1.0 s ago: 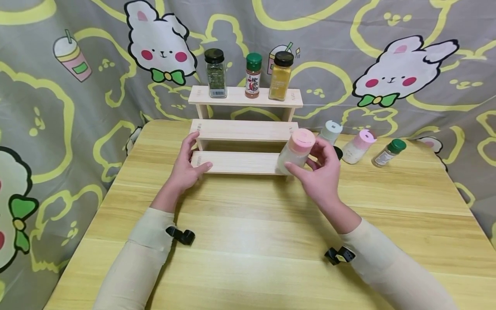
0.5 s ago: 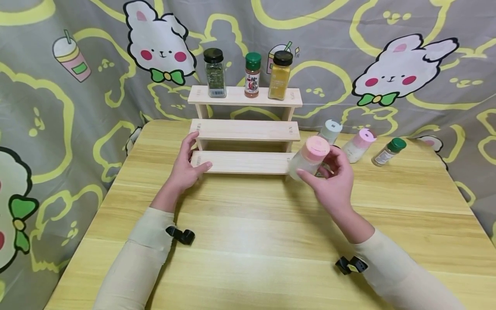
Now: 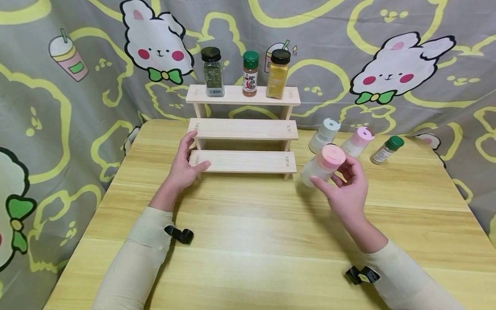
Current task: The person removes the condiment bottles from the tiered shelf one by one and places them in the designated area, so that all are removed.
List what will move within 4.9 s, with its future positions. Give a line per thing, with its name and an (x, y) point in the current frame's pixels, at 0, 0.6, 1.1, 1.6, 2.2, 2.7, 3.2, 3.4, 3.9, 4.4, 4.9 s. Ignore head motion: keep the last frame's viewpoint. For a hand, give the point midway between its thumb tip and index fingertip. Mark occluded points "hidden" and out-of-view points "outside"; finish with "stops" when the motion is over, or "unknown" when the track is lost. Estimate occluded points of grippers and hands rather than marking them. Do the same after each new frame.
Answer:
frosted shaker with peach-pink cap: (322, 166) (344, 177) (357, 175) (360, 168) (360, 163) (362, 164) (362, 164) (363, 164) (357, 163) stops
right hand: (327, 166) (346, 177) (360, 174) (364, 168) (363, 164) (363, 165) (363, 165) (364, 165) (372, 163) (381, 157) (380, 140)

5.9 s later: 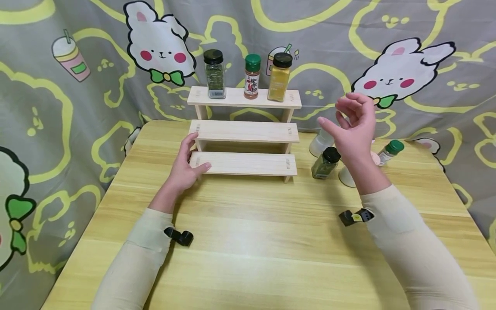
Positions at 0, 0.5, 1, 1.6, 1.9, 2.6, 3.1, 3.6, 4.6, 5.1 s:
black-capped jar of yellow powder: (280, 77) (280, 77) (280, 77) (280, 77) (279, 76) (280, 75) (280, 75) (280, 78) (284, 90) (291, 100)
right hand: (336, 105) (310, 95) (290, 84) (282, 75) (281, 72) (279, 71) (280, 72) (280, 76) (283, 88) (290, 98)

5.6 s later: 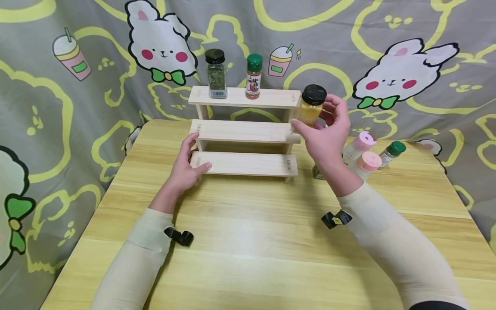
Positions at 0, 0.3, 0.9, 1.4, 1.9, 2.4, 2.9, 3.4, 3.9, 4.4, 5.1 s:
black-capped jar of yellow powder: (309, 108) (322, 113) (354, 123) (381, 134) (402, 144) (419, 156) (420, 166) (415, 168) (407, 172) (400, 174) (394, 174)
right hand: (308, 106) (322, 111) (353, 121) (381, 131) (404, 143) (419, 156) (422, 165) (418, 168) (409, 172) (403, 173) (398, 174)

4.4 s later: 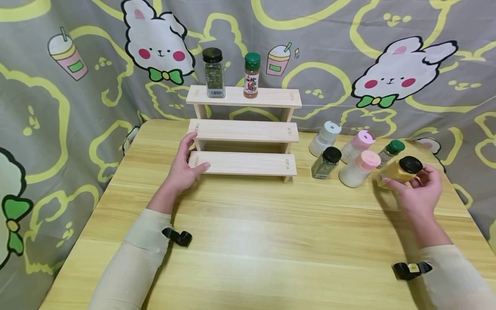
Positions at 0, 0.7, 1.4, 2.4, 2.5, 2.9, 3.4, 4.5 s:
right hand: (402, 172) (397, 173) (399, 176) (403, 174) (405, 173) (414, 172) (426, 162) (408, 131)

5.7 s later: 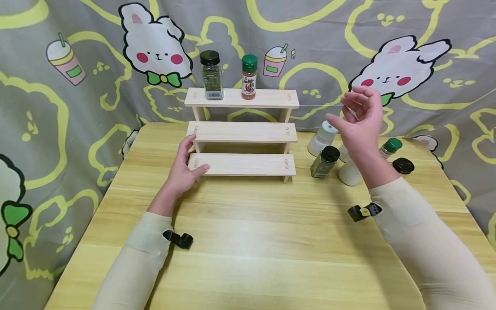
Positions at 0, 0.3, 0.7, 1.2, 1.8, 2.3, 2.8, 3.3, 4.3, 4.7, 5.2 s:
green-capped bottle of red spice: (249, 77) (249, 77) (249, 77) (249, 77) (249, 77) (248, 77) (247, 76) (251, 77) (275, 82) (291, 88) (312, 105)
right hand: (342, 101) (323, 95) (299, 87) (278, 76) (260, 71) (253, 69) (248, 67) (252, 68) (277, 75) (293, 81) (315, 100)

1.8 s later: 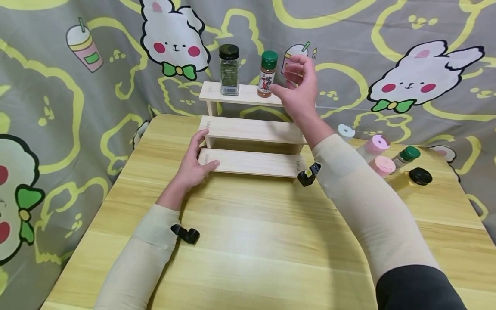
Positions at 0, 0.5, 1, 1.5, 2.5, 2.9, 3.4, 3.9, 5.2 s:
green-capped bottle of red spice: (267, 74) (267, 74) (266, 74) (270, 74) (297, 80) (314, 88) (335, 107) (349, 131) (355, 178)
right hand: (280, 69) (273, 66) (268, 64) (272, 65) (300, 74) (317, 81) (339, 102) (354, 126) (359, 178)

